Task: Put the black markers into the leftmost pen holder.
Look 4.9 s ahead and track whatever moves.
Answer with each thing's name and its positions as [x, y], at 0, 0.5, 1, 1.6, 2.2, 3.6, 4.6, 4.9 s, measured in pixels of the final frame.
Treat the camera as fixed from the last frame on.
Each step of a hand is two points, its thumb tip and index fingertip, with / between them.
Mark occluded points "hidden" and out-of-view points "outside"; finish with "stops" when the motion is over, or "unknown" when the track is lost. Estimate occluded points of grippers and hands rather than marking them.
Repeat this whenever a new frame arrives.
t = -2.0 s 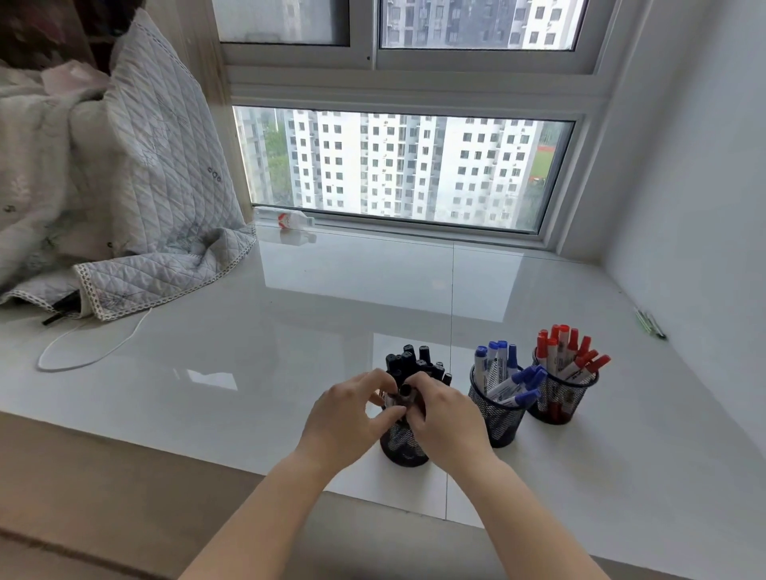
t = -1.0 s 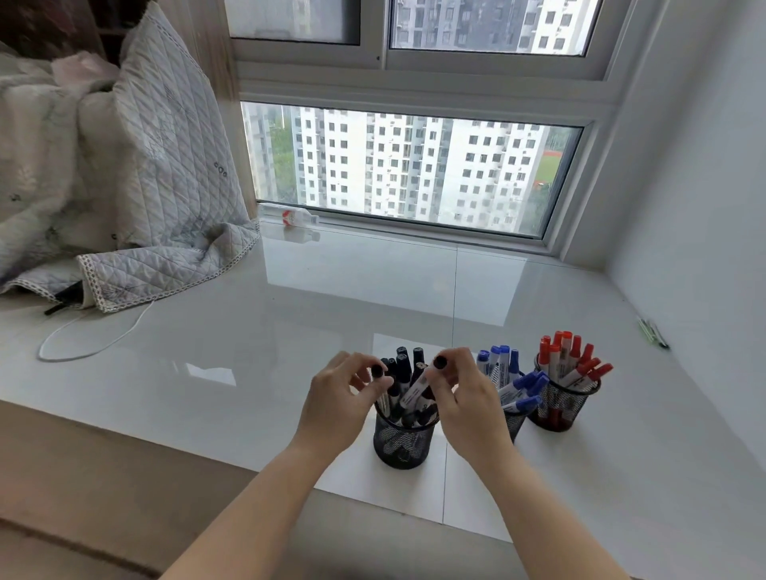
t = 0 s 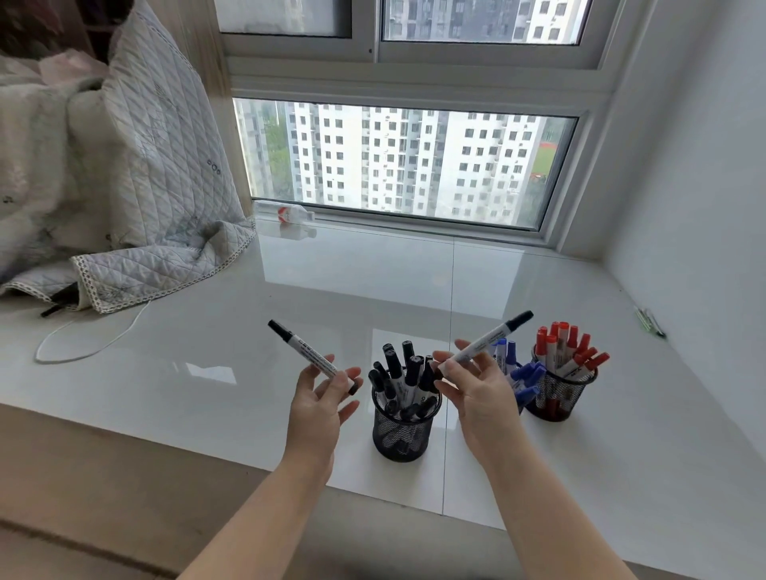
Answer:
black-capped marker: [312, 356] [327, 368] [348, 364] [368, 376] [378, 376] hidden hidden hidden
black-capped marker: [483, 343] [454, 364] [438, 375] [427, 382] [419, 398] hidden hidden hidden
black-capped marker: hidden hidden hidden hidden hidden hidden [399, 408] [375, 382]
black-capped marker: hidden hidden hidden hidden hidden hidden [422, 380] [423, 360]
left hand: [340, 370]/[336, 356] [343, 370]/[353, 374] [370, 370]/[370, 374] [380, 368]/[381, 379] [387, 372]/[376, 376] [384, 390]/[381, 377] [399, 396]/[398, 387] [367, 354]/[361, 361]
right hand: [443, 360]/[452, 342] [429, 368]/[427, 368] [423, 378]/[446, 341] [420, 375]/[429, 344] [426, 385]/[419, 397] [438, 409]/[430, 386] [423, 367]/[409, 357] [421, 332]/[421, 326]

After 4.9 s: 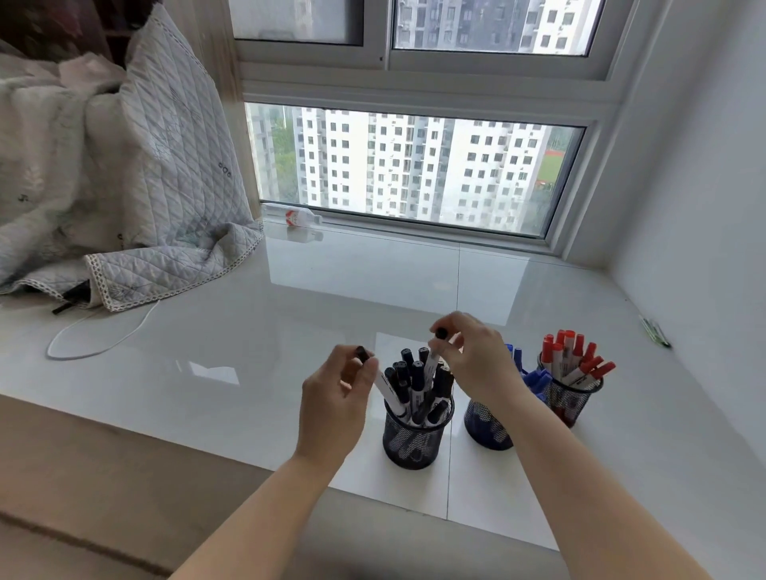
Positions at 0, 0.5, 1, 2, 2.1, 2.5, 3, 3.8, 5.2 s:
black-capped marker: [384, 385] [341, 331] [321, 349] [349, 361] [351, 360] [356, 363] [342, 358] [360, 381] [355, 343]
black-capped marker: [431, 365] [458, 320] [514, 328] [465, 388] [461, 389] [452, 402] hidden hidden hidden
left hand: [376, 357]/[371, 364] [296, 350]/[307, 352] [346, 356]/[347, 347] [366, 364]/[358, 359] [361, 356]/[362, 360] [364, 360]/[368, 366] [349, 354]/[350, 356] [371, 381]/[370, 383] [325, 342]/[314, 352]
right hand: [429, 337]/[429, 331] [487, 305]/[494, 314] [465, 329]/[474, 326] [467, 372]/[469, 377] [457, 376]/[461, 380] [446, 400]/[459, 371] [405, 435]/[452, 373] [382, 440]/[428, 392] [377, 438]/[425, 394]

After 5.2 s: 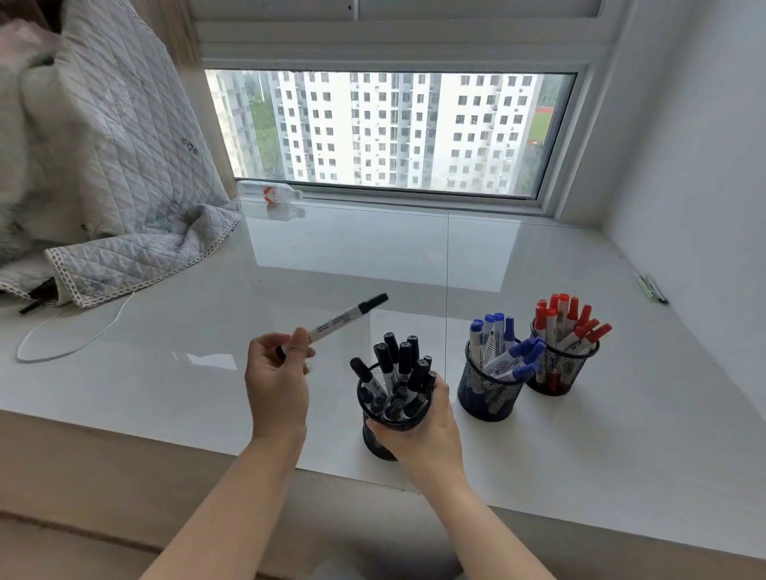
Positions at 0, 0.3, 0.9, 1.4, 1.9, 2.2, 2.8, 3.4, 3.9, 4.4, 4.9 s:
black mesh pen holder with black markers: [391, 419] [391, 418] [391, 419] [392, 418] [392, 419] [392, 419] [386, 420] [402, 419] [378, 397] [332, 353] [315, 347]
black mesh pen holder with blue markers: [492, 386] [492, 386] [492, 386] [492, 386] [492, 386] [492, 386] [492, 386] [492, 386] [495, 383] [439, 392] [429, 399]
black-capped marker: [333, 325] [320, 320] [339, 347] [355, 346] [371, 367] [376, 382] hidden hidden hidden hidden hidden
left hand: [300, 327]/[288, 338] [312, 333]/[317, 336] [364, 358]/[359, 351] [360, 339]/[345, 320] [361, 342]/[361, 323] [369, 356]/[392, 349] [405, 424]/[372, 356] [415, 421]/[372, 371] [389, 406]/[354, 372] [343, 355]/[302, 333] [326, 347]/[285, 326]
right hand: [364, 422]/[414, 372] [365, 421]/[414, 372] [365, 423]/[414, 372] [365, 422]/[416, 372] [365, 423]/[418, 371] [365, 422]/[415, 368] [382, 425]/[413, 364] [466, 412]/[523, 397] [458, 386]/[501, 363] [411, 411]/[449, 379] [403, 416]/[441, 384]

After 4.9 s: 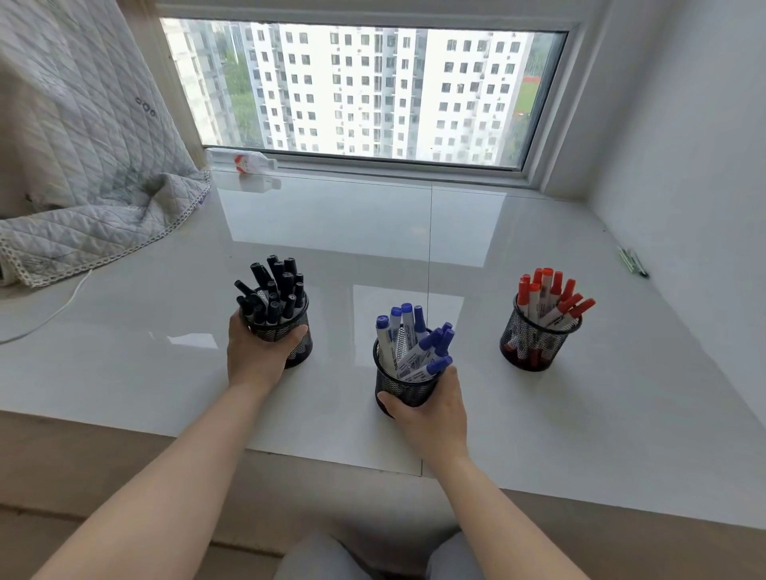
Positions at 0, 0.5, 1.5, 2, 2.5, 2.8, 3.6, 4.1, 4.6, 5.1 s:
blue-capped marker: hidden hidden [328, 316] [314, 278] [324, 293] [333, 304] [369, 332] [378, 351] [392, 373] hidden
blue-capped marker: hidden hidden [411, 336] [461, 258] [493, 287] [443, 321] [428, 350] [419, 363] hidden hidden
left hand: [301, 327]/[256, 305] [345, 359]/[337, 352] [293, 278]/[292, 290] [302, 306]/[302, 309] [350, 319]/[352, 314] [362, 319]/[367, 319] [381, 334]/[377, 338] [385, 340]/[365, 307] [389, 357]/[386, 330] [390, 332]/[379, 331]
right hand: [381, 397]/[421, 363] [385, 413]/[428, 358] [406, 316]/[409, 316] [493, 257]/[493, 261] [448, 300]/[453, 296] [422, 326]/[416, 329] [430, 327]/[428, 293] [424, 335]/[412, 325] [413, 314]/[403, 296] [391, 323]/[392, 317]

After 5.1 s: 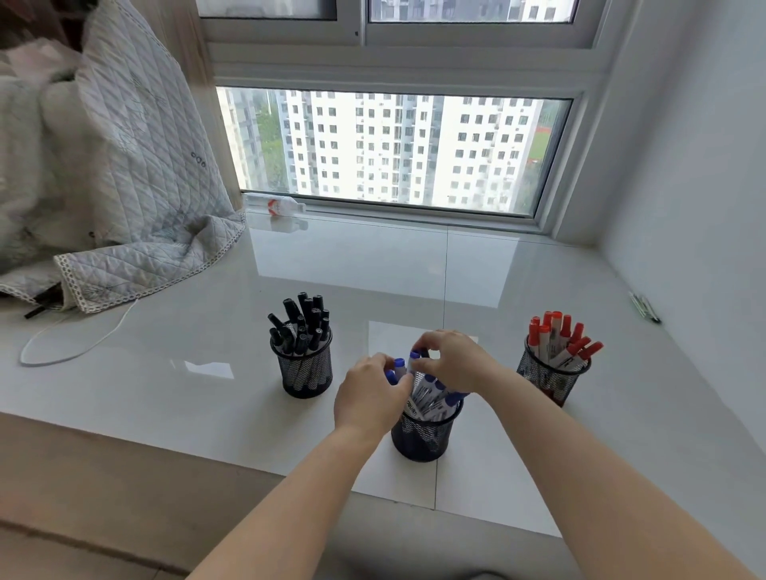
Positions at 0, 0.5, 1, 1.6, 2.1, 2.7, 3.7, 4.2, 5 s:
black mesh pen holder with blue markers: [424, 427] [424, 427] [424, 427] [424, 427] [424, 427] [424, 427] [424, 427] [431, 417] [388, 362]
blue-capped marker: [402, 385] [404, 368] [374, 321] [356, 332] [371, 341] [387, 365] [409, 405] hidden hidden
blue-capped marker: [413, 375] [470, 319] [499, 293] [494, 344] [469, 374] [449, 396] [445, 407] hidden hidden
left hand: [408, 365]/[398, 364] [411, 345]/[405, 345] [343, 327]/[344, 331] [374, 351]/[378, 342] [390, 350]/[398, 368] [401, 366]/[400, 372] [406, 393]/[395, 373] [452, 431]/[394, 368] [396, 372]/[353, 354]
right hand: [409, 357]/[410, 352] [494, 287]/[492, 289] [490, 324]/[487, 320] [463, 343]/[454, 347] [446, 380]/[491, 325] [443, 395]/[450, 359] [450, 402]/[452, 373] [466, 402]/[475, 370] [511, 374]/[569, 362]

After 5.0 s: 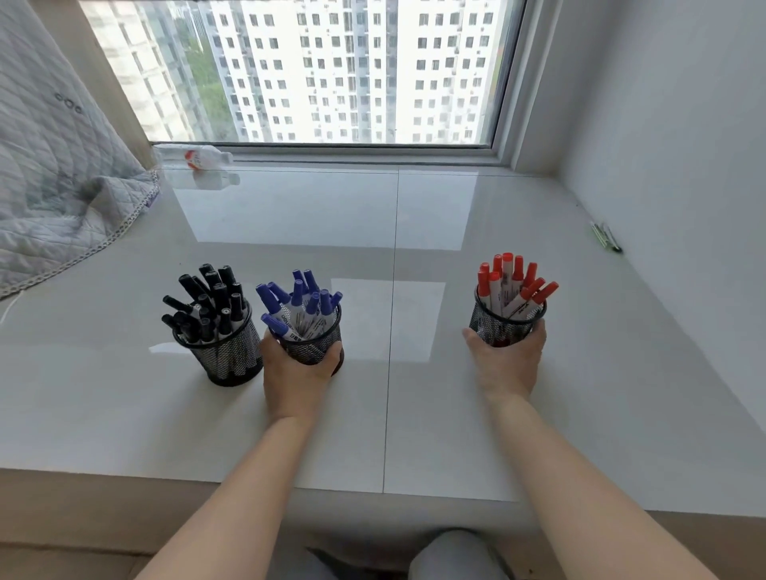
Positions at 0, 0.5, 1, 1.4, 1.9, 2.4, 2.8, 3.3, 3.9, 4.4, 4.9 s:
black mesh pen holder with blue markers: [310, 340] [309, 345] [195, 464] stops
black mesh pen holder with red markers: [505, 323] [463, 351] [429, 415] [424, 431] [403, 428] stops
red-capped marker: hidden hidden hidden hidden [387, 387] [368, 366] [304, 318] [276, 298] [320, 310] [329, 338] [356, 358]
red-capped marker: hidden hidden hidden hidden hidden [414, 361] [411, 344] [493, 248] [427, 317] [418, 339] [420, 381]
left hand: [336, 342]/[286, 327] [331, 362]/[275, 340] [361, 384]/[356, 370] [403, 381]/[391, 353] [396, 356]/[382, 346] [351, 312]/[349, 318] [236, 301]/[243, 312] [294, 316]/[285, 305] [349, 332]/[360, 340] [366, 345]/[342, 324] [367, 347]/[372, 349]
right hand: [464, 328]/[527, 307] [434, 361]/[477, 335] [396, 425]/[445, 384] [386, 440]/[441, 392] [430, 432]/[447, 391] [401, 336]/[402, 325] [400, 305]/[406, 302] [496, 273]/[491, 273] [409, 325]/[402, 329] [408, 346]/[419, 292] [404, 364]/[412, 339]

